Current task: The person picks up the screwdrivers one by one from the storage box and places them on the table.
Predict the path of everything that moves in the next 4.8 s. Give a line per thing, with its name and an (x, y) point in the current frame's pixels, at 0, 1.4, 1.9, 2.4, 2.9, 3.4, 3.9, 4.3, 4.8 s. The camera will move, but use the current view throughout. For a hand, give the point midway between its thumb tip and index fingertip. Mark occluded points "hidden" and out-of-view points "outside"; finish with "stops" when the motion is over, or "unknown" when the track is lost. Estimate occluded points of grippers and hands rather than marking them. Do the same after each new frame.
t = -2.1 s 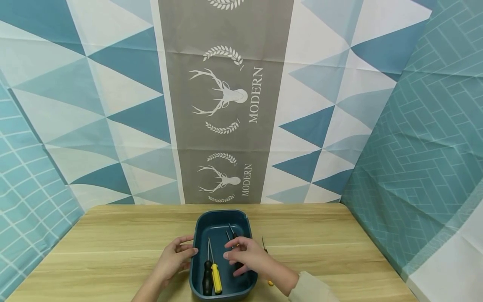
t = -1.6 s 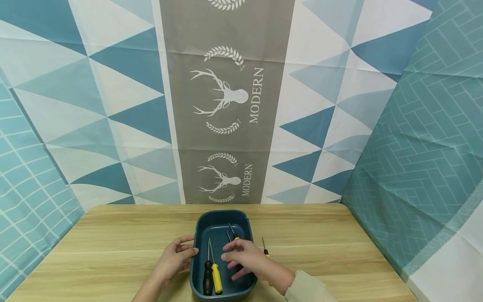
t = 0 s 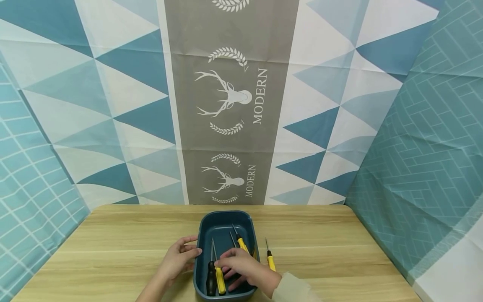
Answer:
yellow-handled screwdriver with long shaft: (218, 269) (218, 268) (218, 268) (217, 268) (218, 267) (221, 264) (225, 259) stops
right hand: (213, 266) (211, 275) (212, 278) (212, 277) (212, 276) (214, 275) (219, 269) stops

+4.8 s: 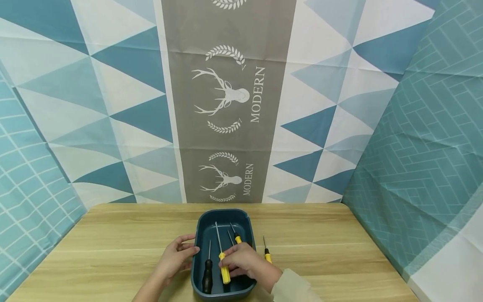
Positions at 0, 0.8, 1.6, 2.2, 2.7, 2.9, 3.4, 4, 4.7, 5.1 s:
yellow-handled screwdriver with long shaft: (222, 256) (225, 251) (233, 247) (237, 245) (243, 244) (245, 244) (250, 243) (258, 241) (263, 243) (266, 243)
right hand: (216, 265) (219, 259) (227, 254) (232, 253) (237, 253) (238, 253) (244, 250) (252, 248) (257, 250) (260, 250)

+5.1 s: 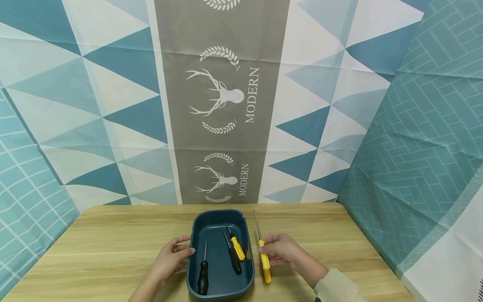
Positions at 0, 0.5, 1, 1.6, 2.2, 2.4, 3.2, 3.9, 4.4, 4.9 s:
yellow-handled screwdriver with long shaft: (261, 243) (263, 245) (267, 247) (268, 249) (271, 251) (271, 252) stops
right hand: (255, 250) (257, 252) (262, 254) (263, 256) (265, 259) (266, 259) (269, 263) stops

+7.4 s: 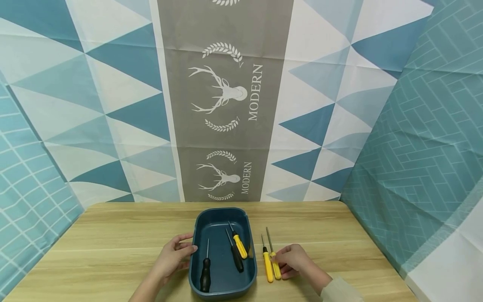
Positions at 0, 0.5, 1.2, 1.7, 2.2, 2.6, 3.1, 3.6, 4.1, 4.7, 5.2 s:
right hand: (271, 262) (276, 255) (277, 245) (272, 243) (267, 242) (263, 241) (256, 241) (250, 242) (245, 243) (238, 244) (233, 246)

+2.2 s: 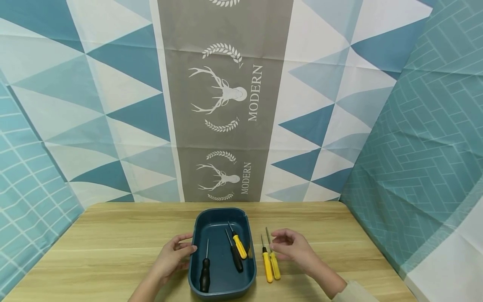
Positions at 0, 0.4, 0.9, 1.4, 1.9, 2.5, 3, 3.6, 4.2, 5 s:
right hand: (267, 242) (263, 242) (256, 241) (250, 242) (245, 243) (238, 244) (233, 246) (222, 250) (215, 254) (208, 257)

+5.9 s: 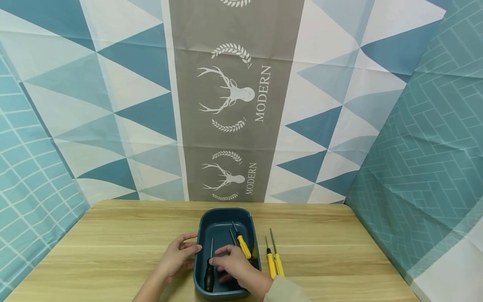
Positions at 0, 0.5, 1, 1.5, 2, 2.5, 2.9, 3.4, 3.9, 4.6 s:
right hand: (207, 260) (206, 265) (205, 266) (204, 267) stops

